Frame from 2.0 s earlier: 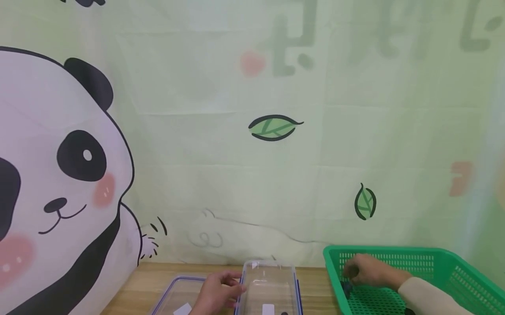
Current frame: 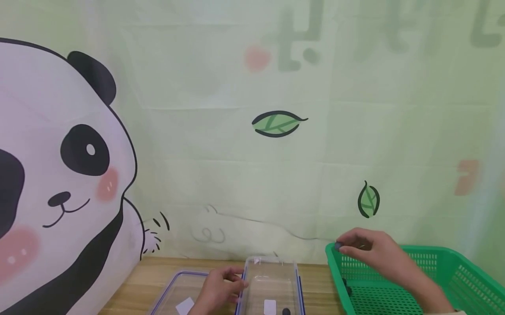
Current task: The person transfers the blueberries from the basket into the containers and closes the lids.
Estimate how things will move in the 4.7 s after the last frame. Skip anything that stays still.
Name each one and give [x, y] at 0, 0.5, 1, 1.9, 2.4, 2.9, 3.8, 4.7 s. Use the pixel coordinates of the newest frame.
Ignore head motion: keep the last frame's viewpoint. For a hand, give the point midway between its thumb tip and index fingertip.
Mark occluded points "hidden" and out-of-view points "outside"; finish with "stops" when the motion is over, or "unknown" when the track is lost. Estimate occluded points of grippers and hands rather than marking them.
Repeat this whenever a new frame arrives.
blueberry: [338, 246] [321, 258] [304, 272] [278, 314] hidden hidden hidden hidden
right hand: [328, 240] [314, 251] [297, 264] [271, 304] [269, 312] [270, 311] [284, 284] [327, 245]

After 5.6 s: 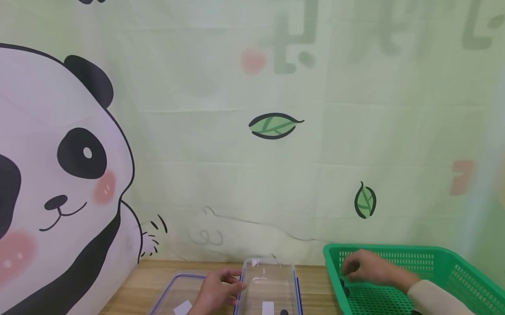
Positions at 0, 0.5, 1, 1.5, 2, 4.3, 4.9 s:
blueberry: [346, 292] [347, 292] [345, 287] [336, 247] [329, 239] hidden hidden
right hand: [334, 268] [334, 280] [332, 275] [326, 242] [320, 234] unknown

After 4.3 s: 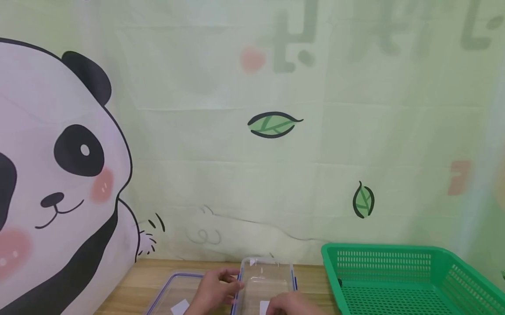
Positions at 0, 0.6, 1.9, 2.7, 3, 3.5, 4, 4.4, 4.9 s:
blueberry: [340, 283] [340, 283] [340, 283] [340, 283] [340, 283] [340, 281] [341, 283] [340, 279] [335, 246]

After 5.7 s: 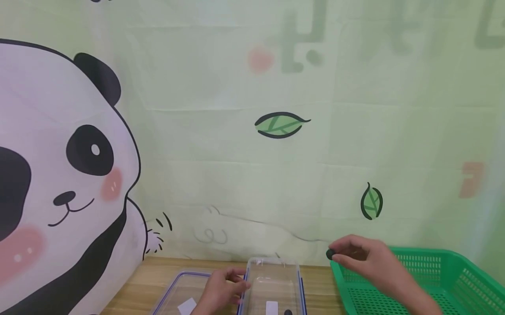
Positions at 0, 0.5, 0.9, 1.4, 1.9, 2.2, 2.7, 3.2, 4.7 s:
blueberry: [331, 255] [319, 266] [298, 286] [279, 314] [267, 310] [261, 308] [251, 305] stops
right hand: [322, 247] [310, 257] [290, 277] [271, 305] [270, 311] [270, 311] [270, 310] [271, 299] [283, 277]

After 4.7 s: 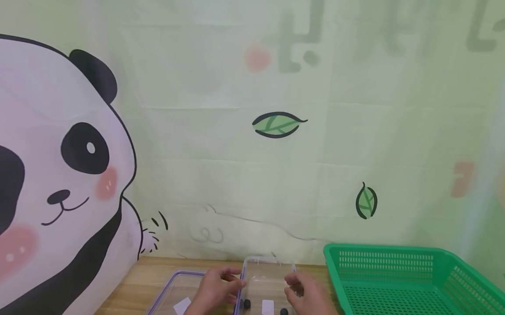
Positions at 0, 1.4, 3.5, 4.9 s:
clear lid with blue seal: [181, 300] [181, 300] [177, 298] [246, 273]
left hand: [241, 268] [179, 259] [156, 277] [219, 254]
right hand: [279, 276] [225, 271] [200, 289] [271, 256]

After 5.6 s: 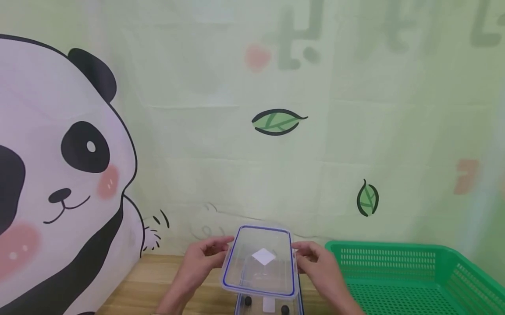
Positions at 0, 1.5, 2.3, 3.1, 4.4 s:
clear lid with blue seal: [262, 260] [261, 284] stops
clear container with blue latches: [269, 292] [261, 293] stops
left hand: [229, 239] [236, 271] [232, 269] [232, 269] [234, 265]
right hand: [288, 243] [280, 277] [279, 273] [278, 273] [280, 267]

